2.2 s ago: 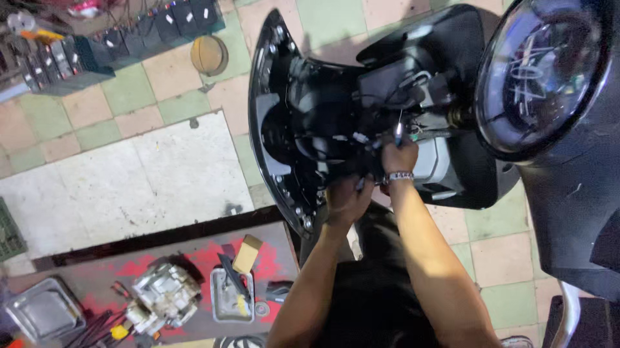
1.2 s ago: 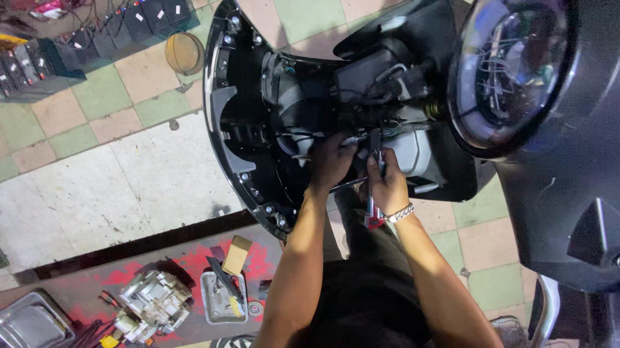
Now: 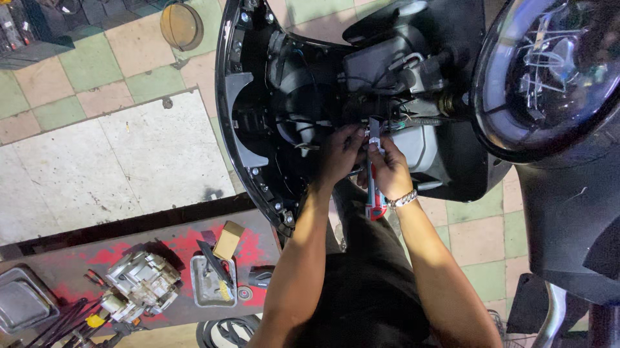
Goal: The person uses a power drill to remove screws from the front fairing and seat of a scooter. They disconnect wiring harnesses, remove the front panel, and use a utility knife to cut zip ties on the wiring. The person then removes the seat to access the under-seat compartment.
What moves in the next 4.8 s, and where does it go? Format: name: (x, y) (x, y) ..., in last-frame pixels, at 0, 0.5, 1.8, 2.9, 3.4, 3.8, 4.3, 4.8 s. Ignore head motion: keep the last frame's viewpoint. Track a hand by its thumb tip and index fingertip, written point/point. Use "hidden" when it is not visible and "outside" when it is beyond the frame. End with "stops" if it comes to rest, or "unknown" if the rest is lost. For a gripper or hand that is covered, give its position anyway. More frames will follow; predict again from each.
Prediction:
red and teal utility knife: (375, 172) (374, 174) (371, 168) hidden (344, 121) (364, 119) (356, 120) (336, 157)
left hand: (362, 131)/(364, 128) (361, 136)/(361, 131) (357, 146)/(358, 138) (334, 111)/(325, 107) (346, 109)/(349, 101) (341, 106)/(348, 106) (330, 100)/(334, 95) (309, 112)/(309, 100)
right hand: (371, 147)/(365, 144) (369, 148)/(363, 145) (368, 137)/(368, 147) (352, 120)/(359, 116) (357, 108)/(358, 108) (358, 115)/(360, 108) (354, 115)/(364, 115) (339, 136)/(351, 139)

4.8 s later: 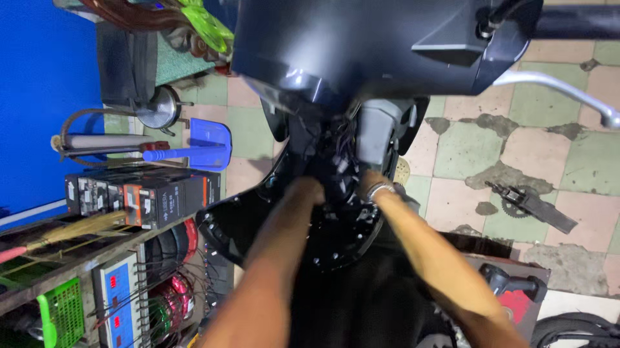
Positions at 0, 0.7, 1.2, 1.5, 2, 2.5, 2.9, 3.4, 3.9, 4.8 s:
black scooter front fairing panel: (315, 232) (309, 211) (345, 251) (480, 254) (610, 161) (552, 75) (494, 105) (506, 83) stops
red and teal utility knife: (370, 195) (402, 243) (480, 264) (603, 229) outside (617, 140) (568, 113) (552, 108) (484, 96) (388, 19)
left hand: (337, 202)/(331, 200) (235, 199)/(242, 188) (234, 243)/(256, 231) (368, 273)/(370, 242) (491, 121)/(486, 128) (470, 63)/(461, 75) (433, 83)/(428, 97) (456, 111)/(452, 123) (479, 121)/(479, 126) (424, 154)/(426, 156)
right hand: (360, 189)/(367, 183) (383, 256)/(388, 241) (447, 268)/(444, 249) (581, 244)/(569, 235) outside (590, 136)/(576, 148) (554, 126)/(541, 131) (535, 119)/(527, 120) (480, 108)/(477, 95) (457, 145)/(449, 141)

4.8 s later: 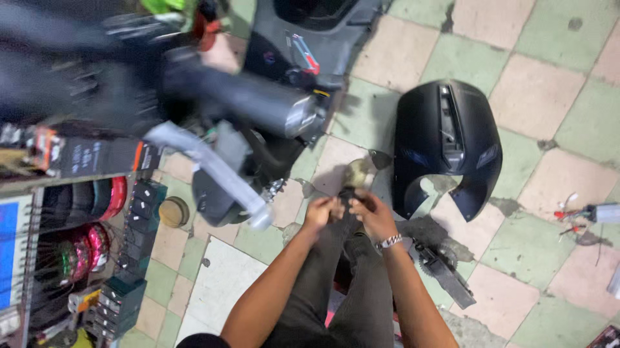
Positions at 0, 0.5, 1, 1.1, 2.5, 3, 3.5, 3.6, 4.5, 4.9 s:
yellow-handled screwdriver: (331, 107) (331, 107) (331, 107) (331, 107) (331, 107) (336, 110) (355, 188) (329, 208) (168, 238) (187, 204)
left hand: (334, 198)/(338, 201) (270, 215)/(274, 211) (267, 221)/(272, 219) (272, 225)/(278, 223) (337, 101)/(330, 111) (338, 118)/(330, 125) (345, 211)/(338, 207) (330, 232)/(325, 224) (180, 173)/(184, 169) (210, 183)/(215, 174)
right hand: (355, 204)/(355, 195) (293, 227)/(294, 218) (274, 226)/(281, 216) (279, 229)/(285, 219) (349, 232)/(347, 229) (361, 233)/(358, 229) (342, 193)/(339, 191) (322, 204)/(323, 207) (226, 229)/(230, 231) (248, 205)/(253, 203)

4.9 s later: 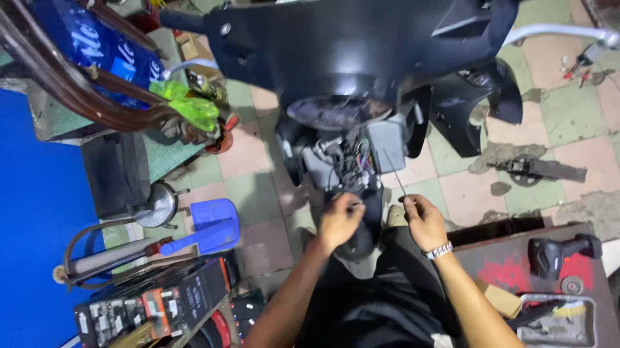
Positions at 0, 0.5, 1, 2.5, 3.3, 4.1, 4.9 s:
yellow-handled screwdriver: (406, 198) (445, 156) (395, 141) (371, 144) (372, 142) (366, 144) (429, 173)
left hand: (363, 205)/(357, 199) (366, 152)/(361, 132) (364, 163)/(358, 141) (369, 159)/(365, 139) (370, 160)/(366, 138) (371, 161)/(364, 141) (434, 176)/(418, 172)
right hand: (406, 199)/(403, 199) (438, 152)/(433, 150) (397, 140)/(391, 139) (382, 158)/(378, 150) (380, 156)/(379, 153) (374, 157)/(370, 148) (439, 179)/(437, 174)

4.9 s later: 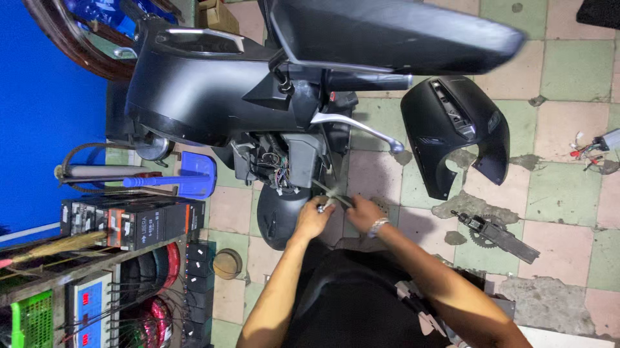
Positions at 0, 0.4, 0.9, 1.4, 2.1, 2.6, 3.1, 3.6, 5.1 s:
yellow-handled screwdriver: (344, 201) (363, 173) (355, 147) (332, 140) (316, 101) (316, 101) (316, 101) hidden hidden
black and red cordless power drill: hidden hidden (341, 89) (341, 89) (315, 142) (330, 137) (400, 182) (311, 283) (170, 194)
left hand: (335, 206)/(328, 199) (356, 162)/(335, 151) (340, 145)/(319, 146) (356, 164)/(338, 165) (374, 194)/(365, 194) (372, 198)/(365, 197) (352, 214)/(350, 210) (282, 228)/(293, 232) (236, 161)/(241, 162)
right hand: (348, 209)/(352, 204) (364, 175)/(363, 177) (353, 152)/(353, 153) (327, 149)/(328, 144) (329, 149)/(316, 135) (348, 151)/(337, 138) (406, 203)/(399, 191) (337, 282)/(318, 252) (184, 190)/(208, 189)

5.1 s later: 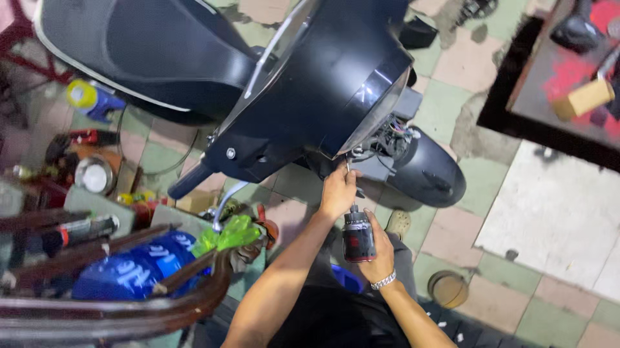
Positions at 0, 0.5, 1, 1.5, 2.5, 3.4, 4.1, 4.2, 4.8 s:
black and red cordless power drill: (358, 237) (351, 232) (349, 235) (354, 229) (345, 225) (338, 228) (292, 268) (285, 260) (291, 223)
left hand: (352, 171)/(355, 170) (354, 168)/(359, 166) (354, 173)/(359, 169) (362, 216)/(354, 186) (360, 242)/(338, 213) (344, 144)/(345, 147) (262, 216)/(260, 222) (266, 219)/(264, 221) (296, 211)/(293, 214)
right hand: (352, 244)/(370, 209) (339, 234)/(364, 207) (336, 236)/(363, 210) (341, 235)/(363, 209) (332, 229)/(358, 205) (340, 233)/(352, 205) (307, 286)/(303, 254) (305, 279)/(302, 250) (300, 242)/(310, 219)

